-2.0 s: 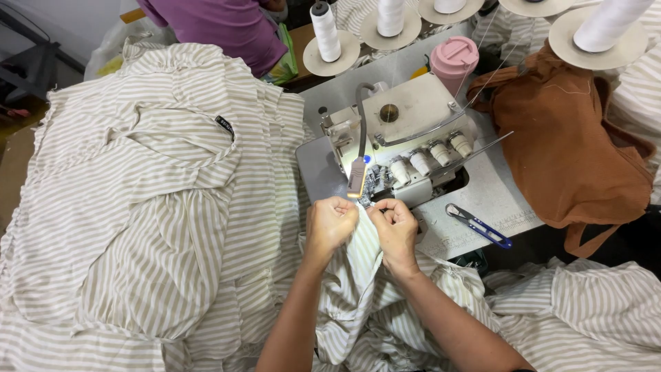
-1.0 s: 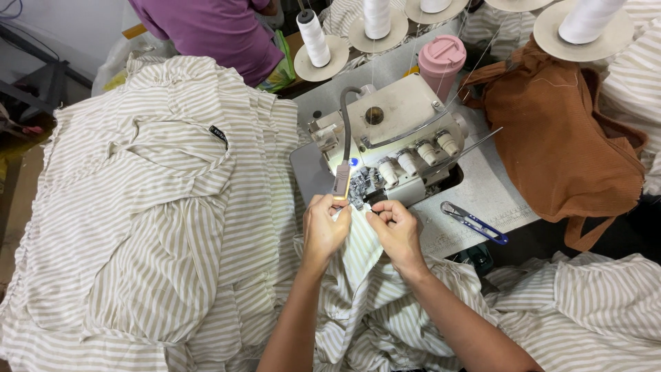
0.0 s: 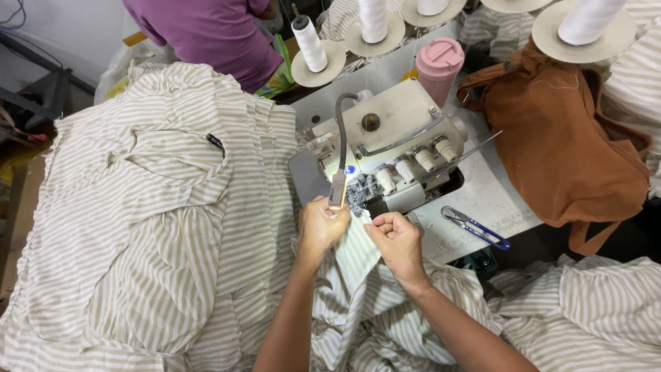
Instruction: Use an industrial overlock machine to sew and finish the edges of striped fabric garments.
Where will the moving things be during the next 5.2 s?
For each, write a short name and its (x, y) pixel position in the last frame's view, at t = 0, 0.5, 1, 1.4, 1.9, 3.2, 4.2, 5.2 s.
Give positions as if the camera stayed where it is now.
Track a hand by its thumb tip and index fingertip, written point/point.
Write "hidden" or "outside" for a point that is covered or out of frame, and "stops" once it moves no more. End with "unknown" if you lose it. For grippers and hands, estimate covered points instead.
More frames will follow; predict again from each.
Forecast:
beige and white striped garment: (362, 292) (360, 291) (347, 278) (337, 253) (333, 245) (339, 251) (337, 268) (337, 261)
left hand: (345, 210)/(344, 211) (336, 233)/(313, 212) (254, 277)/(249, 262) (289, 207)/(267, 192) (382, 288)/(375, 292) (280, 239)/(290, 230) (269, 250)/(283, 249) (323, 291)/(322, 287)
right hand: (368, 226)/(374, 224) (376, 243)/(380, 241) (411, 348)/(404, 343) (374, 299)/(398, 272) (383, 293)/(403, 302) (371, 367)/(362, 349) (376, 355)/(385, 347) (353, 305)/(344, 301)

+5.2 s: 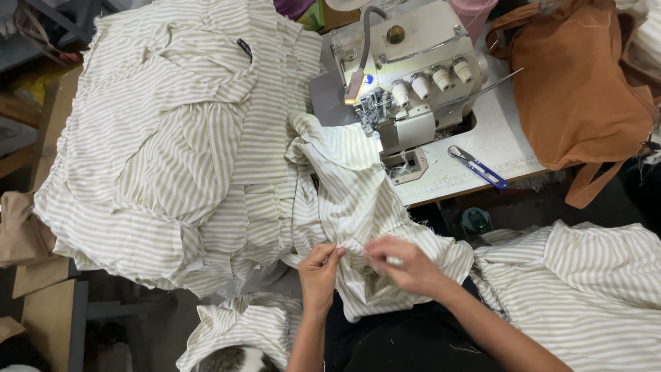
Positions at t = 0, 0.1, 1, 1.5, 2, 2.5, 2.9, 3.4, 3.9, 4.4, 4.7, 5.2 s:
beige and white striped garment: (362, 222) (358, 224) (344, 217) (345, 217) (351, 214) (355, 218) (355, 213) (361, 204) stops
left hand: (342, 250)/(342, 246) (337, 251)/(337, 249) (320, 242)/(315, 234) (325, 240)/(326, 235) (336, 221)/(336, 216) (305, 202)/(303, 201) (310, 226)/(313, 219) (399, 237)/(399, 236) (400, 237)/(402, 236) (400, 238)/(401, 236) (399, 240)/(402, 234) (397, 243)/(391, 237)
right hand: (373, 266)/(365, 260) (370, 241)/(351, 226) (328, 240)/(331, 236) (331, 232)/(338, 234) (358, 204)/(364, 204) (380, 233)/(385, 232) (389, 246)/(394, 256) (407, 242)/(405, 243) (408, 239)/(404, 239) (408, 238)/(403, 242) (409, 237)/(402, 238) (404, 239)/(391, 238)

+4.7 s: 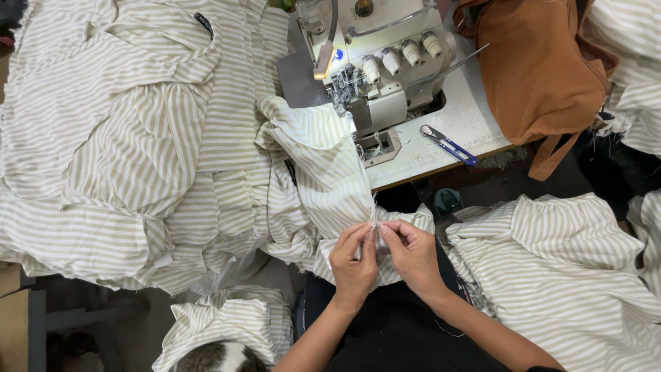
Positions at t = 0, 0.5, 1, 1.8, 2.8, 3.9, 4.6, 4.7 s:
beige and white striped garment: (333, 196) (328, 197) (325, 200) (335, 202) (332, 203) (327, 208) stops
left hand: (372, 230)/(374, 224) (370, 233)/(364, 227) (342, 238)/(345, 232) (371, 238)/(381, 231) (369, 239)/(377, 235) (369, 243)/(378, 241) stops
right hand: (381, 226)/(375, 228) (377, 229)/(364, 229) (329, 230)/(327, 224) (348, 168)/(359, 179) (346, 162)/(356, 174) (339, 164)/(340, 169) (326, 168)/(335, 175) (330, 167)/(332, 177)

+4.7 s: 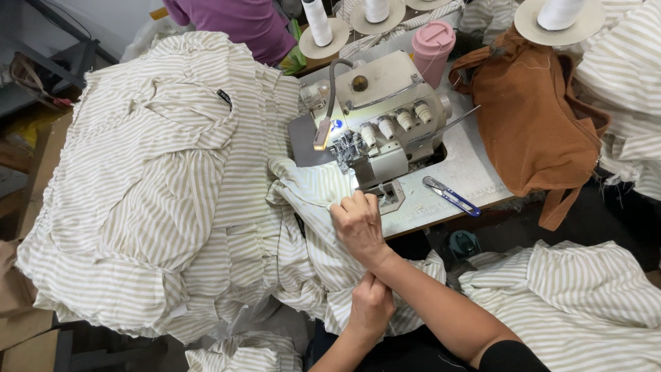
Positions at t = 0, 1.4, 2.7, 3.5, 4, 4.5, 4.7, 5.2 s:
beige and white striped garment: (336, 248) (338, 249) (340, 248) (348, 259) (349, 252) (354, 249) stops
left hand: (380, 281)/(384, 279) (380, 281)/(390, 277) (377, 285)/(389, 279) (348, 233)/(351, 233) (348, 213)/(353, 218) (346, 208)/(354, 211) (346, 211)/(354, 212) (346, 218)/(356, 215)
right hand: (338, 207)/(340, 217) (349, 212)/(353, 214) (350, 209)/(368, 217) (358, 211)/(362, 214) (360, 201)/(357, 199) (358, 192)/(355, 190) (362, 195)/(363, 189) (364, 201)/(368, 195)

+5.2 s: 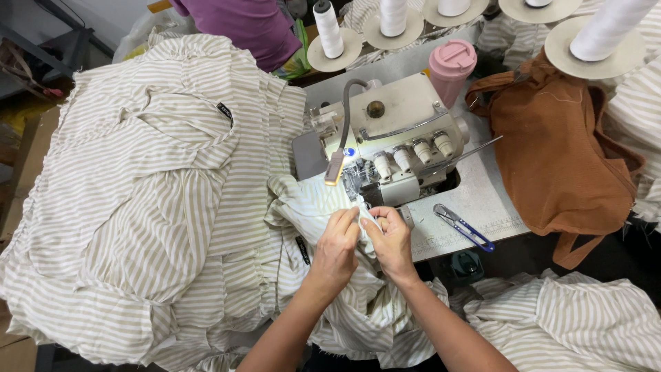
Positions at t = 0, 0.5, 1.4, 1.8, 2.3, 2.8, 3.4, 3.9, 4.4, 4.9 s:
beige and white striped garment: (353, 271) (350, 272) (350, 269) (352, 270) (351, 270) (334, 264) (328, 262) (327, 264) (338, 266) (339, 266)
left hand: (346, 239)/(356, 237) (352, 236)/(361, 227) (351, 234)/(359, 222) (348, 231)/(355, 230) (351, 230)/(354, 232) (362, 282)/(374, 287) (353, 276)/(365, 280) (346, 267)/(352, 266) (347, 245)/(341, 247) (336, 236)/(338, 239)
right hand: (365, 221)/(369, 214) (367, 217)/(368, 211) (366, 216)/(369, 209) (365, 218)/(371, 211) (364, 216)/(371, 208) (362, 224)/(361, 226) (355, 232)/(350, 225) (350, 224)/(357, 224) (356, 225)/(363, 218) (353, 212)/(362, 211)

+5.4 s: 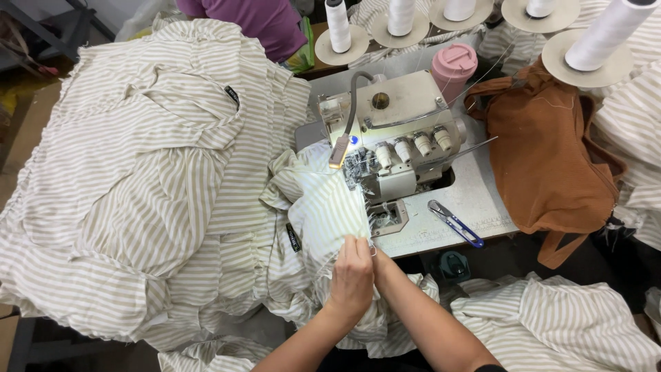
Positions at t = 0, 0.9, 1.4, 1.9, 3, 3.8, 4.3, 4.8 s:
beige and white striped garment: (325, 246) (335, 244) (334, 245) (329, 244) (325, 246) (345, 246) stops
left hand: (354, 255)/(366, 254) (366, 240)/(368, 234) (359, 241)/(368, 243) (358, 226)/(364, 232) (362, 214)/(365, 222) (365, 215)/(370, 212) stops
right hand: (368, 229)/(361, 225) (370, 223)/(365, 216) (370, 226)/(372, 226) (363, 212)/(368, 209) (370, 227)/(358, 232) (371, 220)/(372, 212) (371, 220)/(366, 217) (380, 224)/(372, 216)

